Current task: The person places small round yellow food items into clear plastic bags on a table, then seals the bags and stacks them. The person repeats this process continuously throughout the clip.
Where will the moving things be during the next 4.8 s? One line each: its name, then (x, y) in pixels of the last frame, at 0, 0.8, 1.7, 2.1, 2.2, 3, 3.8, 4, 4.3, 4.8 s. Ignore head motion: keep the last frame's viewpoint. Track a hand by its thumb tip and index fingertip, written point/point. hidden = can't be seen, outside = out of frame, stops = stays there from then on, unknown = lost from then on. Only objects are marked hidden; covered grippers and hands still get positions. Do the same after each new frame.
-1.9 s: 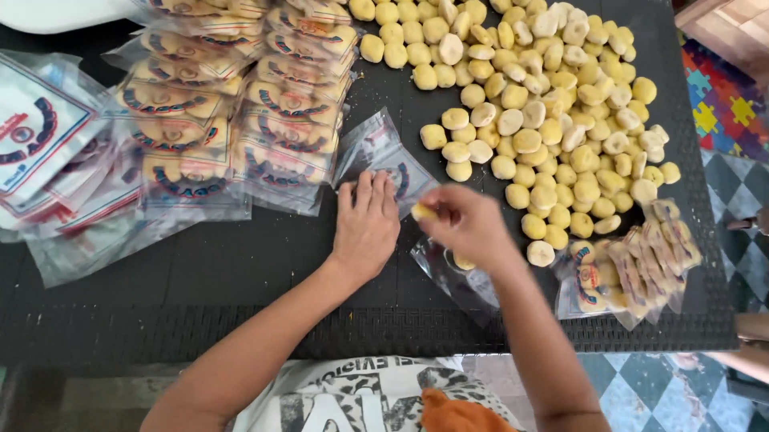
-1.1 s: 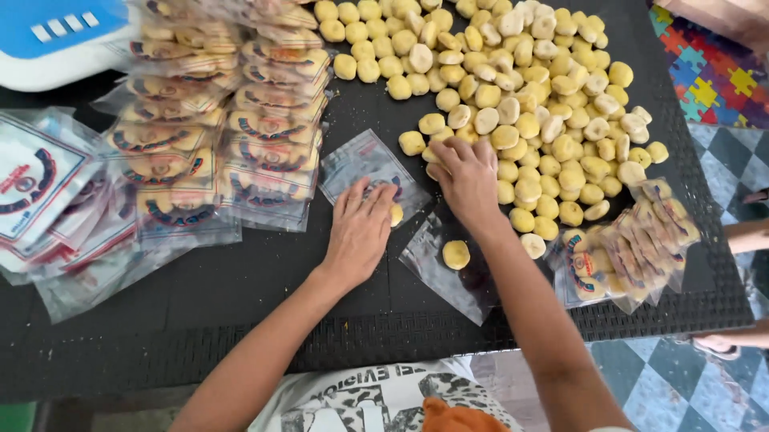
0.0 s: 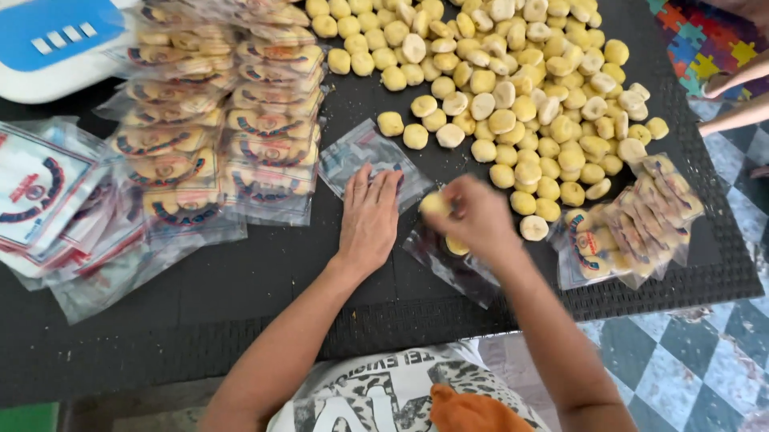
clear printed plastic bag: (373, 172) (369, 175) (359, 170) (359, 192) (358, 194) (363, 195) (364, 191) (368, 181) stops
round yellow cookie: hidden hidden hidden hidden hidden hidden (334, 209) (342, 205) (349, 205) (342, 210)
pale round cookie: (451, 136) (457, 134) (402, 179) hidden hidden hidden hidden hidden hidden hidden
left hand: (393, 198)/(400, 175) (400, 200)/(404, 180) (398, 202)/(402, 180) (400, 227)/(402, 203) (404, 230)/(403, 206) (404, 225)/(404, 195) (400, 207)/(405, 188) (401, 198)/(404, 177) (407, 195)/(409, 176) (404, 213)/(412, 184)
right hand: (423, 221)/(444, 200) (463, 129)/(461, 116) (404, 195)/(403, 166) (406, 217)/(405, 222) (401, 224)/(404, 230) (421, 231)/(419, 217) (402, 241)/(408, 236) (407, 232)/(407, 217) (409, 235)/(408, 219) (408, 236)/(409, 225)

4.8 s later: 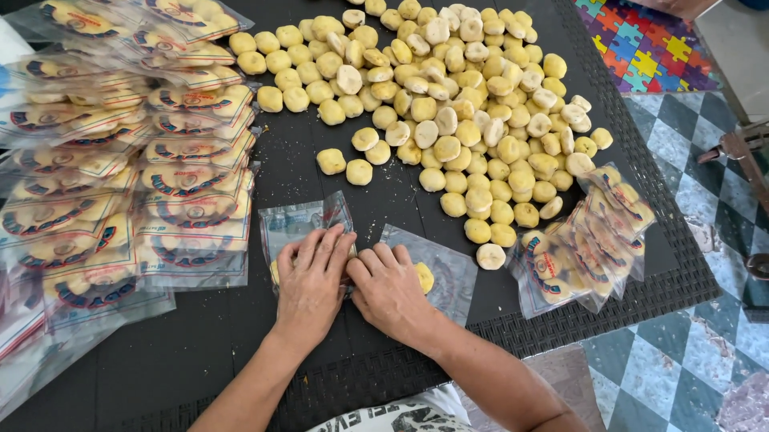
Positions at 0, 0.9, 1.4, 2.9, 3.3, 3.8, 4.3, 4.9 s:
clear printed plastic bag: (308, 240) (323, 245) (312, 249) (298, 246) (296, 242) (292, 245) (279, 241) (282, 242)
round yellow cookie: (276, 272) (297, 260) (283, 254) (261, 250) (259, 249) (252, 243) (242, 244) (244, 237)
round yellow cookie: hidden (323, 254) (310, 243) (283, 231) (280, 230) (276, 226) (265, 225) (269, 223)
pale round cookie: hidden (349, 246) (336, 237) (303, 213) (301, 212) (299, 211) stops
round yellow cookie: (359, 172) (359, 172) (359, 172) (371, 187) hidden hidden hidden hidden
round yellow cookie: (379, 152) (379, 152) (379, 152) (379, 152) (379, 152) (397, 189) (331, 263) hidden
round yellow cookie: (332, 161) (332, 161) (332, 161) (332, 161) (332, 161) (332, 161) (332, 161) (379, 233)
left hand: (347, 265)/(352, 234) (300, 270)/(295, 257) (291, 277)/(291, 266) (336, 265)/(334, 242) (328, 256)/(324, 231) (317, 259)/(326, 233) (323, 253)/(319, 228) (329, 257)/(324, 238)
right hand: (357, 287)/(356, 274) (368, 271)/(364, 257) (365, 272)/(356, 251) (363, 196)/(358, 174) (335, 281)/(325, 256) (382, 198)/(387, 177) (350, 228)/(345, 232) (369, 255)/(371, 228)

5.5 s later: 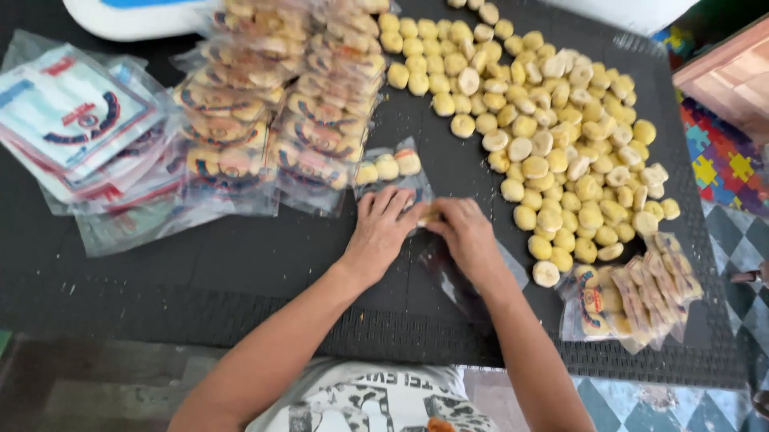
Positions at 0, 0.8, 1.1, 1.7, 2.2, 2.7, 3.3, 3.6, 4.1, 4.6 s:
clear printed plastic bag: (392, 186) (406, 190) (406, 193) (406, 185) (400, 151) (396, 154) (402, 156) stops
clear printed plastic bag: hidden hidden hidden hidden hidden hidden (149, 120) (352, 214) (386, 222) (400, 222)
round yellow cookie: (365, 174) (384, 171) (385, 166) (387, 162) (381, 130) stops
round yellow cookie: (387, 167) (408, 172) (409, 171) (410, 165) (402, 133) stops
pale round cookie: (408, 162) (431, 175) (431, 177) (432, 171) (423, 138) stops
round yellow cookie: hidden hidden hidden (383, 185) (375, 151) stops
round yellow cookie: hidden hidden (403, 200) (406, 188) (401, 172) (396, 154) stops
round yellow cookie: (427, 216) (428, 205) (428, 201) hidden hidden (418, 160) stops
round yellow cookie: (463, 125) (463, 125) (463, 125) (463, 125) (463, 125) (463, 125) (463, 125) (463, 125) (465, 153) (467, 187)
left hand: (417, 216)/(420, 206) (432, 205)/(434, 201) (383, 206)/(382, 203) (393, 205)/(393, 210) (142, 142)/(149, 129) (94, 138)/(87, 134) (194, 137)/(182, 136) (359, 211)/(351, 205) (400, 239)/(405, 226) (412, 240)/(413, 223)
right hand: (424, 227)/(430, 207) (436, 237)/(439, 238) (426, 224)/(428, 221) (392, 246)/(405, 209) (394, 162)/(389, 161) (365, 203)/(362, 189) (346, 218)/(348, 209) (389, 210)/(381, 211) (453, 125)/(459, 122) (459, 191)/(474, 179)

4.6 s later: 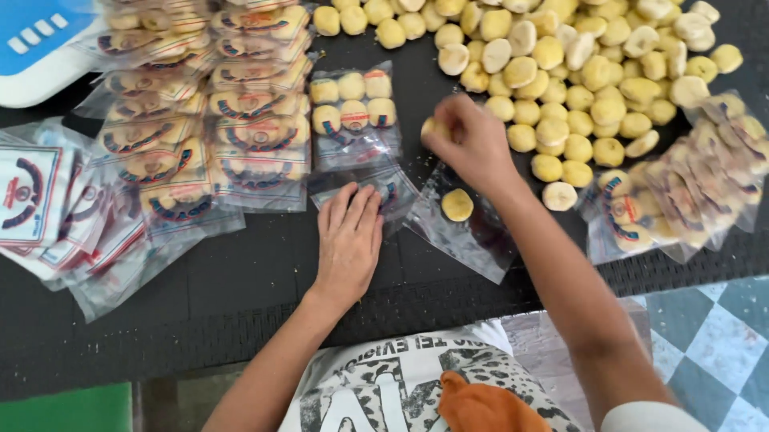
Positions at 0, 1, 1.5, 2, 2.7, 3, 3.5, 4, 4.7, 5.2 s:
clear printed plastic bag: (364, 198) (356, 195) (363, 197) (353, 197) (345, 202) (332, 201) (334, 207) (340, 215) stops
round yellow cookie: (457, 205) (457, 205) (457, 205) (457, 205) (411, 229) (389, 205) (383, 216) (369, 191) (361, 177) (359, 176)
round yellow cookie: (433, 130) hidden hidden hidden hidden (324, 237) (319, 223) (314, 210) stops
round yellow cookie: (499, 109) (492, 112) (488, 114) (394, 225) hidden hidden hidden (336, 195) stops
left hand: (383, 213)/(380, 194) (378, 225)/(390, 193) (382, 229)/(393, 204) (392, 227)/(387, 197) (387, 237)/(394, 211) (379, 234)/(385, 207) (359, 245)/(366, 227) (338, 248)/(341, 231) (353, 255)/(365, 223) (375, 242)/(371, 212)
right hand: (426, 138)/(439, 118) (476, 123)/(492, 100) (493, 113)/(485, 105) (418, 252)/(403, 231) (407, 253)/(419, 219) (394, 224)/(401, 202) (388, 232)/(396, 230) (400, 237)/(381, 213) (402, 144)/(404, 132) (451, 135)/(447, 120)

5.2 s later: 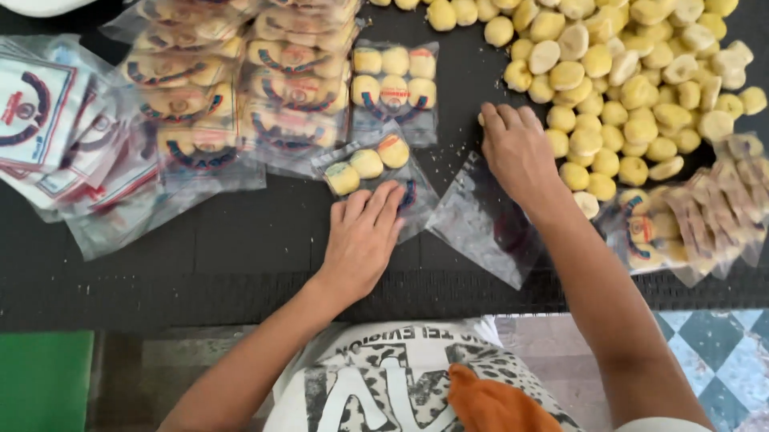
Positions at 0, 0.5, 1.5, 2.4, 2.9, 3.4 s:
clear printed plastic bag: (375, 184) (389, 192) (373, 192) (363, 195) (355, 195) (353, 195)
round yellow cookie: (393, 151) (410, 166) (394, 164) (380, 163) (372, 163) (373, 169)
round yellow cookie: (342, 179) (355, 189) (339, 184) (326, 192) (319, 186) (318, 188)
round yellow cookie: (367, 163) (381, 175) (365, 172) (353, 176) (345, 172) (345, 176)
round yellow cookie: (485, 118) (429, 227) hidden hidden hidden hidden
round yellow cookie: hidden (560, 150) (552, 139) (400, 236) (382, 231) (375, 238)
left hand: (403, 220)/(403, 189) (410, 216)/(407, 185) (394, 223)/(400, 198) (406, 234)/(400, 201) (396, 232)/(394, 206) (383, 234)/(389, 213)
right hand: (488, 127)/(487, 110) (444, 210)/(445, 211) (544, 147)/(557, 126) (528, 144)/(518, 124) (549, 90)/(560, 65) (403, 260)/(414, 241)

